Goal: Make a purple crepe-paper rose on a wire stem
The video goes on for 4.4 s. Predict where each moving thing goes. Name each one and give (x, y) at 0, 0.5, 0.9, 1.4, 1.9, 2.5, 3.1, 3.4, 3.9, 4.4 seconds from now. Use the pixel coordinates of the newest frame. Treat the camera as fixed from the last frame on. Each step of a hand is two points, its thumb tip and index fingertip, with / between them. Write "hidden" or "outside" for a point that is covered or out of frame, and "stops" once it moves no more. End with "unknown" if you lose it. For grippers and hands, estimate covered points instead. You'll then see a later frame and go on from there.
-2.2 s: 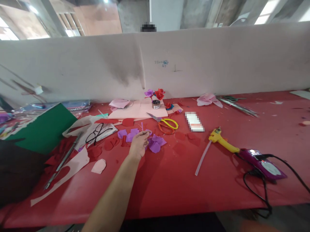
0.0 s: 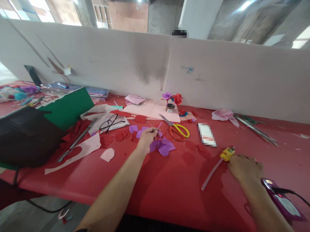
yellow hot glue gun: (229, 154) (234, 151) (238, 148) (192, 140) (190, 145) (199, 140) (200, 140) (201, 140) (201, 140) (199, 140)
purple-tipped wire stem: (158, 128) (163, 130) (164, 130) (165, 130) (167, 132) (149, 125) (155, 126) (157, 125) (145, 133) (157, 126)
left hand: (161, 130)/(160, 131) (164, 135)/(164, 134) (165, 135)/(165, 135) (165, 134)/(164, 134) (167, 136)/(166, 136) (150, 127)/(152, 134) (157, 128)/(160, 134) (157, 132)/(156, 131) (147, 135)/(148, 135) (155, 132)/(156, 132)

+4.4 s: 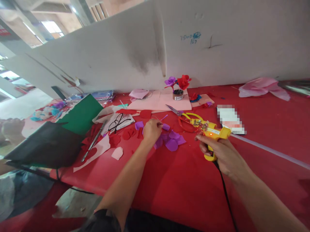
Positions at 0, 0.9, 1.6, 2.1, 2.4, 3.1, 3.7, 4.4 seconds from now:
yellow hot glue gun: (211, 132) (211, 132) (211, 133) (212, 132) (208, 136) (202, 139) stops
purple-tipped wire stem: (162, 120) (165, 117) (164, 118) (162, 117) (169, 125) (170, 127) stops
left hand: (161, 126)/(163, 126) (162, 125)/(164, 125) (162, 125)/(163, 126) (160, 121)/(165, 123) (173, 131)/(170, 134) (172, 134)/(168, 136) (174, 133)/(170, 137) (174, 134)/(172, 137)
right hand: (196, 135)/(200, 140) (197, 135)/(199, 139) (196, 136)/(199, 139) (196, 135)/(200, 139) (194, 136)/(197, 144) (189, 141)/(192, 150) (188, 139)/(192, 151) (188, 139)/(192, 151)

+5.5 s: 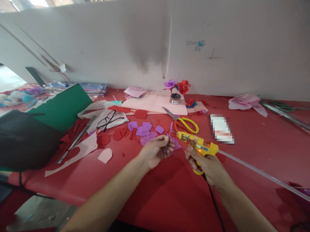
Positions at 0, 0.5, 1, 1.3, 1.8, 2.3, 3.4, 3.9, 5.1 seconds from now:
yellow hot glue gun: (200, 146) (201, 146) (200, 146) (201, 145) (220, 147) (247, 162) stops
purple-tipped wire stem: (170, 131) (170, 131) (170, 131) (171, 131) (169, 130) (163, 126) (148, 121) stops
left hand: (170, 138)/(171, 142) (172, 138)/(170, 142) (172, 138)/(169, 142) (173, 138)/(169, 142) (171, 138)/(167, 141) (165, 133)/(163, 136) (151, 126)/(150, 127) (152, 127)/(151, 128) (157, 128)/(153, 130)
right hand: (187, 145)/(189, 158) (188, 145)/(190, 157) (188, 144)/(190, 158) (189, 145)/(190, 158) (211, 153)/(213, 151) (238, 158)/(243, 155) (164, 126)/(163, 127) (162, 130)/(162, 130) (160, 130)/(159, 131)

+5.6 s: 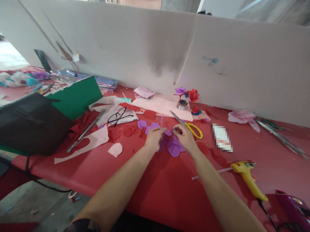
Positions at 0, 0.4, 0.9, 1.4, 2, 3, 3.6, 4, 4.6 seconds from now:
purple-tipped wire stem: (161, 122) (162, 122) (169, 121) (176, 126) (183, 136) (183, 138) (182, 138) (184, 139) (184, 141)
purple crepe-paper petal: (169, 133) (168, 132) (177, 133) (182, 139) (192, 135) (192, 135) (193, 133) (195, 135) (196, 136)
left hand: (168, 128)/(164, 132) (169, 129)/(165, 133) (177, 129)/(174, 131) (181, 138)/(179, 137) (184, 139)/(183, 141) (182, 140)/(183, 141) (181, 140)/(183, 140) (182, 141)/(185, 140) (182, 142)/(186, 142)
right hand: (173, 131)/(173, 131) (172, 132)/(172, 132) (178, 133)/(180, 133) (182, 138)/(181, 139) (193, 134)/(192, 135) (195, 135)/(193, 136) (193, 139)/(195, 134) (192, 140)/(192, 135) (191, 140)/(192, 139)

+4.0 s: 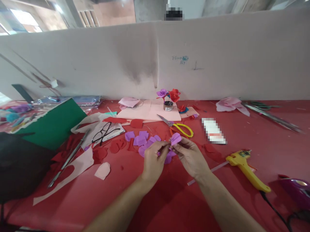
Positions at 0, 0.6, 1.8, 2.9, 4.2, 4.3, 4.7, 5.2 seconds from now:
purple crepe-paper petal: (175, 139) (176, 140) (173, 140) (170, 140) (171, 140) (171, 140) (171, 137) (167, 139)
left hand: (168, 146)/(171, 145) (168, 148)/(172, 147) (174, 149)/(173, 146) (173, 148)/(173, 148) (173, 150)/(174, 148) (174, 149)/(175, 148) (169, 145)/(167, 143) (166, 144)/(164, 143)
right hand: (174, 145)/(174, 139) (173, 145)/(175, 143) (173, 145)/(171, 141) (172, 147)/(172, 145) (172, 146)/(171, 145) (173, 146)/(172, 146) (172, 143)/(171, 142) (168, 145)/(167, 146)

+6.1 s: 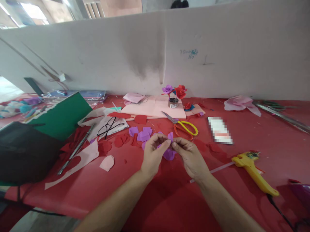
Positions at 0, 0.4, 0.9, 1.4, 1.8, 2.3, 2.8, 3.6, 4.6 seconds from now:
purple-tipped wire stem: (170, 144) (172, 144) (173, 144) (171, 143) (165, 139) (158, 133) (156, 131) hidden hidden
purple crepe-paper petal: (170, 137) (173, 136) (171, 136) (168, 135) (161, 131) (154, 126) (152, 125) stops
scissors with yellow and red handles: (181, 124) (181, 124) (181, 124) (181, 124) (181, 124) (176, 123) (179, 140) (176, 144) (175, 145)
left hand: (170, 141)/(168, 140) (172, 140)/(172, 139) (173, 142)/(171, 142) (171, 142)/(168, 141) (165, 136)/(161, 137) (156, 130)/(155, 131) (154, 129)/(153, 129) stops
right hand: (171, 144)/(171, 144) (174, 143)/(174, 144) (174, 143)/(175, 142) (170, 145)/(170, 143) (187, 134)/(185, 131) (186, 132)/(184, 122) (178, 151)/(182, 135) (177, 153)/(179, 139) (178, 152)/(177, 141)

